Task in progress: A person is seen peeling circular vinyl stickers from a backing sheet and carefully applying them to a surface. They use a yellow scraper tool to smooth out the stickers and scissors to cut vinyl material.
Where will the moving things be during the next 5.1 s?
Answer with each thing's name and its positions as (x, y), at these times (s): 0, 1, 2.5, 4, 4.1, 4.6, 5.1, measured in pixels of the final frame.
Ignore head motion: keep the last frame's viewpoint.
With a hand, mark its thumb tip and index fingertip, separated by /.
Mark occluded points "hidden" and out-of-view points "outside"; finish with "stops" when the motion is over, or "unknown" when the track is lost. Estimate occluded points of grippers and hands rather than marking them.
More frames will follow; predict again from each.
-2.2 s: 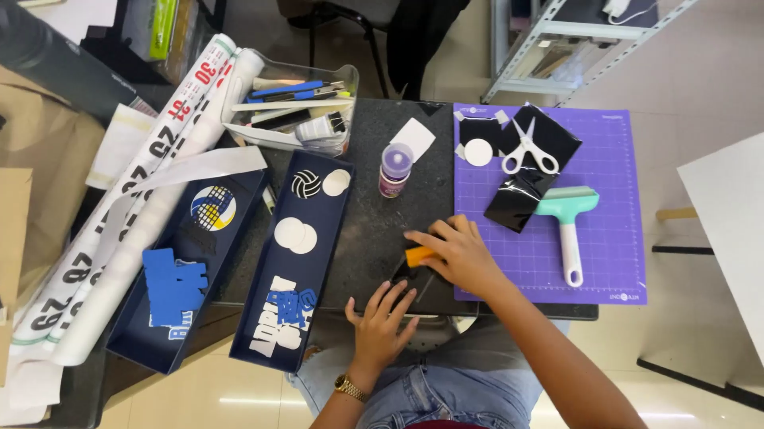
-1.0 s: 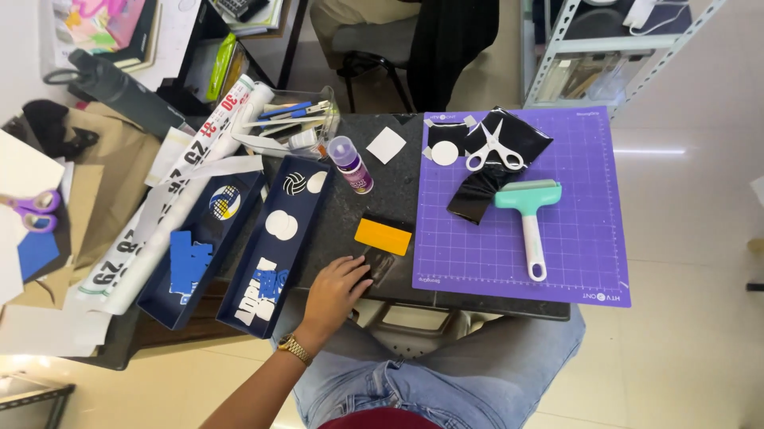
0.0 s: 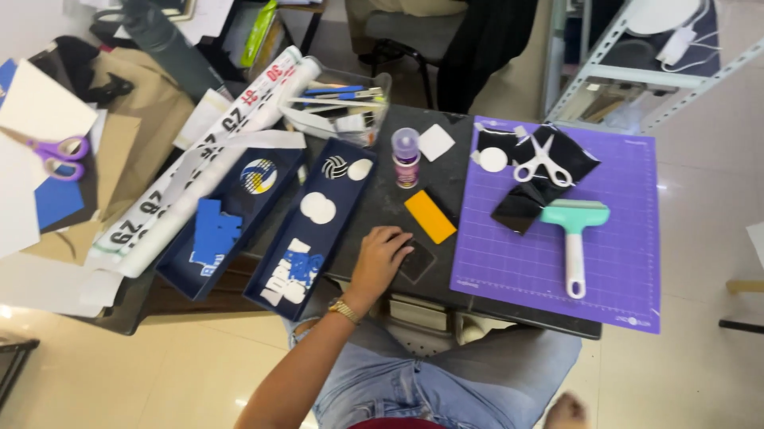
clear transfer sheet with black volleyball sticker: (414, 261) (409, 262) (425, 256) (370, 265) (361, 272) (376, 288) (421, 242)
white square backing paper: hidden hidden (426, 258) (491, 198) (500, 193) (504, 178) (504, 178)
left hand: (410, 247)/(411, 234) (404, 268)/(391, 249) (411, 277)/(414, 274) (345, 273)/(352, 282) (334, 278)/(342, 287) (347, 291)/(355, 293) (322, 229)/(328, 210)
right hand: (584, 381)/(585, 379) (417, 245)/(417, 243) (436, 256)/(424, 261) (510, 205)/(507, 207) (515, 200)/(512, 199) (416, 272)/(414, 240) (438, 258)/(441, 256)

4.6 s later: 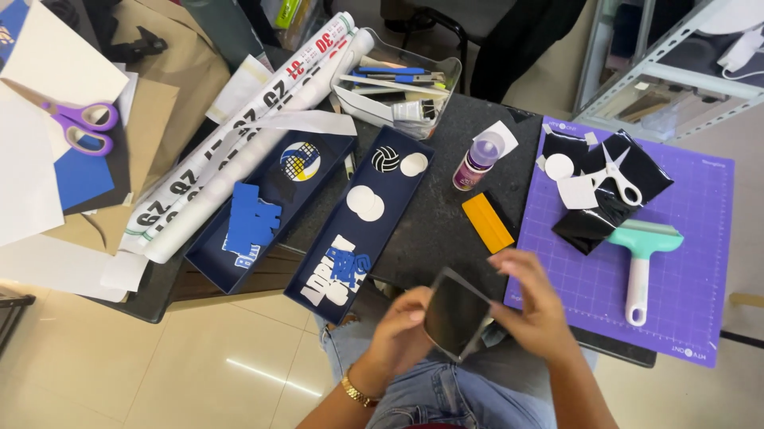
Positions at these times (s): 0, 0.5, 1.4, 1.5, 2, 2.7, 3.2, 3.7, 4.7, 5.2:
clear transfer sheet with black volleyball sticker: (456, 313) (499, 263) (516, 283) (509, 298) (519, 299) (497, 327) (486, 315) (519, 310) (504, 312) (504, 312)
left hand: (427, 317)/(437, 320) (377, 231)/(384, 210) (481, 299)/(472, 311) (502, 334)/(497, 327) (516, 340)/(517, 346) (508, 351)/(510, 349) (511, 348)/(507, 344) (508, 342)/(511, 348) (492, 322)/(489, 333) (488, 319)/(488, 331)
right hand: (492, 295)/(500, 264) (519, 282)/(524, 282) (545, 298)/(547, 301) (551, 307)/(544, 316) (554, 330)/(569, 325) (518, 354)/(516, 343) (517, 344)/(518, 341) (522, 341)/(518, 340) (532, 321)/(523, 324) (539, 317)/(528, 324)

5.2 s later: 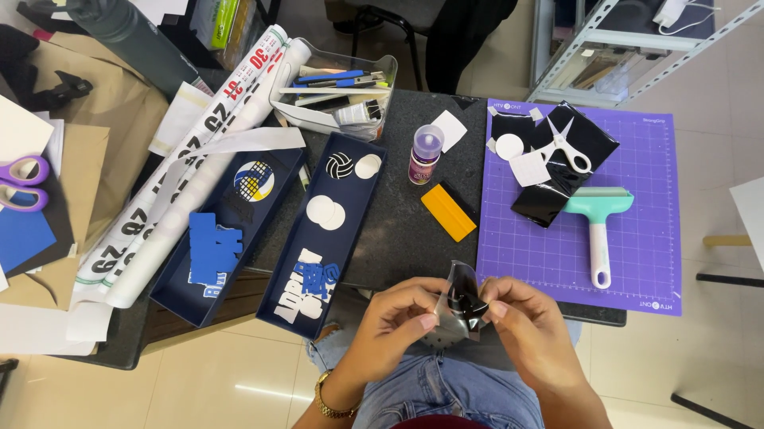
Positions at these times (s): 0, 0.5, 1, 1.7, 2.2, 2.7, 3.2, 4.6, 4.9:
clear transfer sheet with black volleyball sticker: (456, 303) (454, 303) (454, 299) (458, 280) (453, 271) (454, 270) (454, 276) (456, 284) (457, 283)
black excess vinyl scrap: (473, 307) (476, 306) (479, 303) (469, 295) (463, 291) (466, 287) (471, 287) (480, 292) (479, 296)
left hand: (437, 314)/(440, 326) (431, 314)/(428, 328) (426, 311)/(428, 323) (433, 303)/(451, 301) (445, 301)/(446, 294) (447, 299)/(444, 294) (444, 296)/(445, 294) (447, 312)/(448, 305) (445, 307)/(446, 302)
right hand: (491, 302)/(484, 310) (496, 298)/(492, 310) (498, 296)/(491, 303) (480, 298)/(474, 290) (462, 305)/(470, 282) (467, 299)/(475, 288) (475, 290)/(475, 283) (492, 294)/(488, 288) (488, 298)/(488, 289)

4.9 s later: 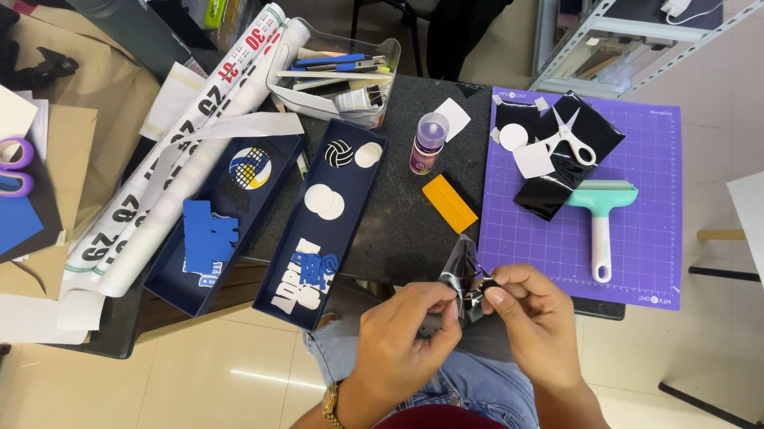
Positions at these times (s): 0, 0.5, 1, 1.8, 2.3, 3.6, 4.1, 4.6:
clear transfer sheet with black volleyball sticker: (461, 276) (464, 268) (463, 267) (453, 274) (452, 278) (450, 291) (453, 279) (453, 280)
left hand: (450, 302)/(452, 297) (460, 300)/(455, 294) (452, 295)/(410, 271) (446, 294)/(413, 266) (442, 299)/(420, 268) (436, 306)/(433, 275) (438, 300)/(455, 281) (440, 300)/(452, 271)
right hand: (492, 291)/(492, 283) (481, 299)/(486, 294) (479, 294)/(485, 285) (492, 284)/(490, 277) (498, 285)/(498, 276) (519, 279)/(516, 271) (498, 296)/(501, 281) (503, 282)/(513, 282)

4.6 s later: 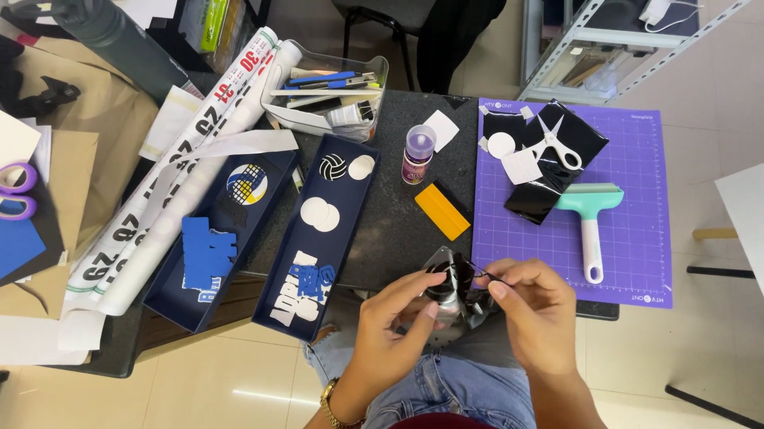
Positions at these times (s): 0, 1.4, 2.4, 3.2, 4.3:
clear transfer sheet with black volleyball sticker: (445, 285) (435, 272) (432, 270) (434, 268) (393, 261)
black excess vinyl scrap: (479, 296) (486, 275) (492, 271) (506, 269) (559, 187)
left hand: (434, 306)/(444, 276) (428, 297)/(427, 264) (424, 296)/(420, 263) (426, 295)/(421, 262) (389, 281)/(382, 255)
right hand: (494, 286)/(504, 285) (510, 285)/(516, 290) (522, 282)/(528, 292) (536, 275)/(541, 291) (565, 210)/(564, 189)

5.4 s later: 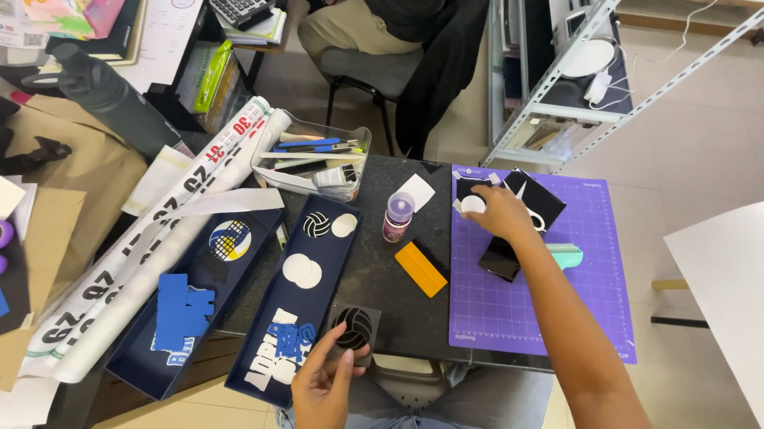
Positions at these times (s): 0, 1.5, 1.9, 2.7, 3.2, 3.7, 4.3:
clear transfer sheet with black volleyball sticker: (353, 330) (380, 294) (428, 302) (301, 336) (311, 324) (310, 324) (415, 350)
white square backing paper: hidden (433, 352) (478, 358) (396, 184) (391, 186) (391, 189) (388, 193)
black excess vinyl scrap: hidden (446, 351) (492, 362) (396, 184) (390, 184) (393, 190) (389, 192)
white circle cutout: (473, 206) (403, 337) (415, 334) (402, 334) stops
left hand: (349, 352)/(344, 325) (436, 351)/(369, 303) (475, 364)/(414, 306) (339, 368)/(289, 344) (349, 358)/(297, 330) (348, 358)/(297, 330) (385, 396)/(404, 342)
right hand: (466, 213)/(475, 190) (502, 399)/(510, 328) (486, 357)/(484, 348) (403, 193)/(401, 186) (399, 192)/(395, 189) (409, 187)/(396, 179) (427, 329)/(422, 307)

